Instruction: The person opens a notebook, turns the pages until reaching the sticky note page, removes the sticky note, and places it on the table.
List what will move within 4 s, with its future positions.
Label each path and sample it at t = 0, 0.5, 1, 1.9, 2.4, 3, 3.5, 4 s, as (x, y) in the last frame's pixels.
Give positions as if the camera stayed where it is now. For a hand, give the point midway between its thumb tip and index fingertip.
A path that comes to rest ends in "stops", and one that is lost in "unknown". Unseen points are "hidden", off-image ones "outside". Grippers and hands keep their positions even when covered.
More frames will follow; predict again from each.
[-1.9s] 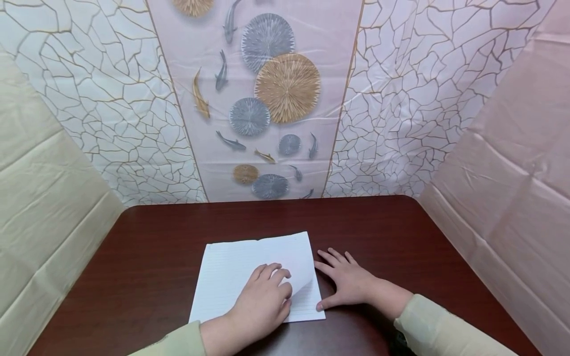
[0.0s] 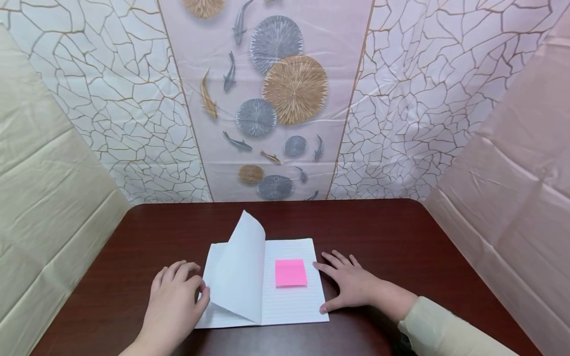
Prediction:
left hand: (210, 291) (202, 308) (201, 320) (232, 290) (270, 283) (273, 288) unknown

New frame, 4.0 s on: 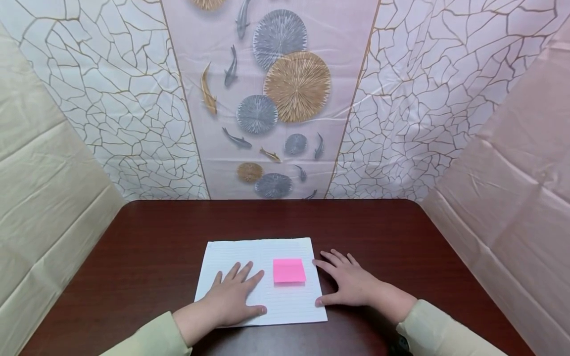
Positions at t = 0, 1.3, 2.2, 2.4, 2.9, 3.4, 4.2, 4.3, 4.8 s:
pink sticky note: (289, 271) (285, 271) (287, 264) (288, 261) (296, 255) (307, 247) (333, 245) (336, 246) (337, 250)
right hand: (319, 278) (291, 274) (294, 263) (298, 259) (308, 252) (321, 241) (345, 239) (348, 242) (350, 249)

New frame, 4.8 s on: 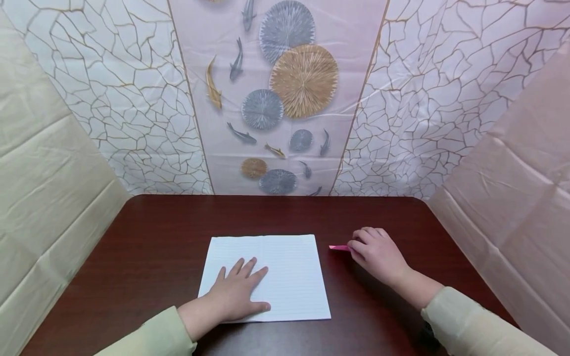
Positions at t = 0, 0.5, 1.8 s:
pink sticky note: (342, 248) (345, 253) (342, 262)
right hand: (355, 247) (358, 256) (342, 256)

